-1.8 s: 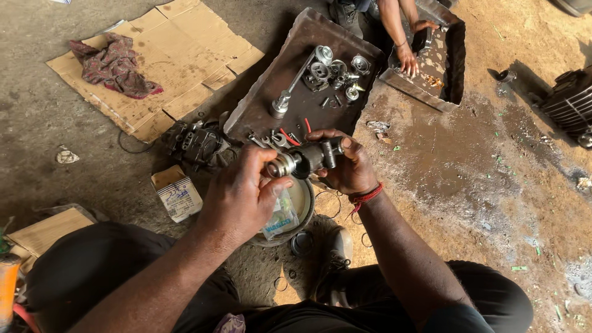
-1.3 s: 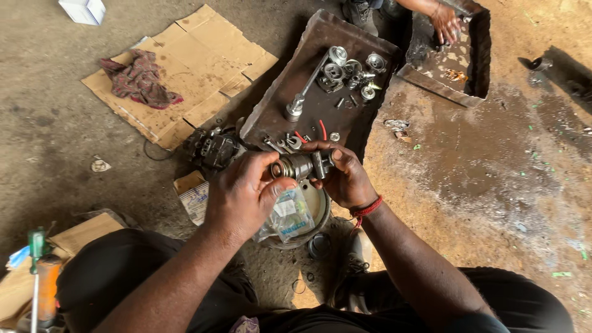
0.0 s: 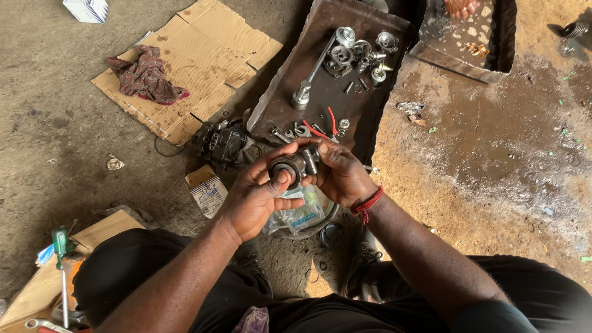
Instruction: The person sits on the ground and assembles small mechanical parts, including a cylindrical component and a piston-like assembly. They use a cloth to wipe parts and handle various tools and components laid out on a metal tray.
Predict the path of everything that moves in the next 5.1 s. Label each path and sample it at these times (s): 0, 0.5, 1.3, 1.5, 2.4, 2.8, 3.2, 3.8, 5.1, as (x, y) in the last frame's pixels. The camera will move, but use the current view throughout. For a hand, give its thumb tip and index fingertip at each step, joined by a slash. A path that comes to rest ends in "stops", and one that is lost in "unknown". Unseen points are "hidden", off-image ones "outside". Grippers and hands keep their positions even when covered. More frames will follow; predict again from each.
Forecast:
dark cylindrical valve body: (294, 166) (292, 158) (240, 134) (229, 138) (246, 157) (271, 166) (275, 172) (270, 171) (265, 166)
clear plastic parts bag: (296, 211) (296, 211) (274, 195) (273, 180) (304, 172) (231, 212) stops
left hand: (284, 173)/(293, 147) (292, 162)/(289, 143) (275, 149)/(261, 131) (266, 157)/(251, 142) (276, 177)/(262, 160) (288, 185)/(271, 158) (292, 192)/(275, 160) (289, 191)/(273, 161) (259, 177)/(253, 140)
right hand: (324, 143)/(302, 143) (313, 134)/(292, 136) (284, 201)/(268, 198) (351, 180)/(336, 180) (303, 207)/(302, 198) (314, 143)/(314, 138) (270, 163)/(276, 156) (280, 174)/(278, 164) (278, 226)/(274, 159)

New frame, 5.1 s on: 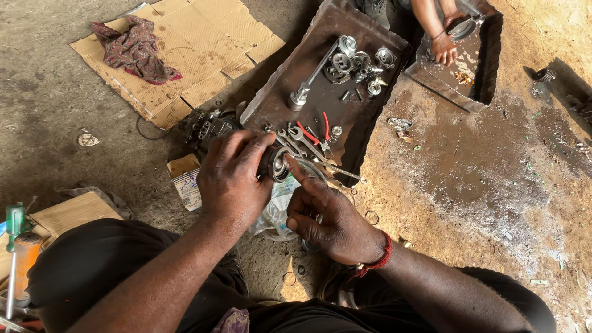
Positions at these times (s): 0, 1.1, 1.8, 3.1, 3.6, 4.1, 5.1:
dark cylindrical valve body: (275, 164) (280, 165) (277, 166) (216, 130) (204, 153) (236, 205) (236, 243)
left hand: (266, 174)/(268, 135) (264, 161)/(273, 133) (266, 172)/(273, 141) (245, 152)/(232, 120) (231, 168)/(222, 133) (195, 194)/(216, 189) (199, 225)/(216, 226)
right hand: (288, 227)/(288, 158) (292, 222)/(290, 163) (286, 220)/(288, 157) (364, 115)/(363, 114) (338, 139)/(342, 140) (343, 138)/(339, 134) (330, 132)/(334, 127)

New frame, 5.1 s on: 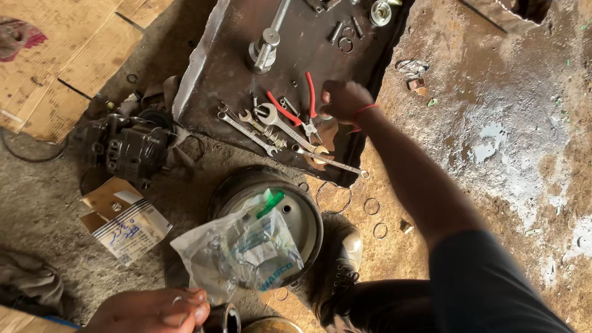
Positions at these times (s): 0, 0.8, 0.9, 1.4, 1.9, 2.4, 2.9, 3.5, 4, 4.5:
dark cylindrical valve body: (220, 320) (259, 328) (261, 328) outside (255, 329) (277, 329) (273, 316) (246, 296) (247, 305) (244, 315)
small round valve insert: (326, 112) (335, 241) (338, 303) outside outside outside (274, 328) (249, 303) outside outside
left hand: (162, 315)/(188, 301) outside/(274, 297) outside/(276, 306) outside/(288, 326) outside/(272, 306) (300, 327)/(280, 303) (289, 329)/(286, 303) (289, 307)/(265, 268) (294, 319)/(263, 284) (298, 330)/(268, 288)
right hand: (320, 110)/(324, 101) (357, 231)/(354, 231) (362, 286)/(359, 286) outside outside outside/(270, 266) (277, 328)/(259, 275) outside/(253, 248) outside outside

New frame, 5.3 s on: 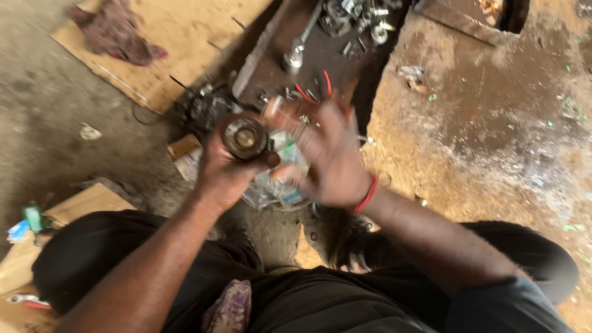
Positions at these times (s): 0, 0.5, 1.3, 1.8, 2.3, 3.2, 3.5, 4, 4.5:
dark cylindrical valve body: (246, 138) (231, 148) hidden hidden (214, 173) (265, 156) (262, 153) (268, 155) (292, 159)
thin metal retaining ring: (358, 64) (358, 64) (358, 64) (364, 70) (371, 80) (279, 150) (269, 151) hidden hidden
purple floral cloth: (229, 307) (229, 307) (229, 307) (229, 307) (229, 307) (229, 307) (229, 307) (229, 307) outside
left hand: (278, 161)/(261, 126) (215, 132)/(236, 131) (210, 165)/(235, 173) (206, 169)/(228, 174) (185, 151)/(220, 155) (244, 139)/(262, 150) (252, 141)/(264, 143) (260, 143)/(268, 146) (292, 151)/(288, 156)
right hand: (277, 171)/(280, 110) (382, 98)/(384, 99) (352, 98)/(354, 94) (355, 96)/(353, 83) (377, 68)/(369, 67) (287, 141)/(283, 131) (275, 143)/(272, 137) (319, 169)/(319, 149) outside

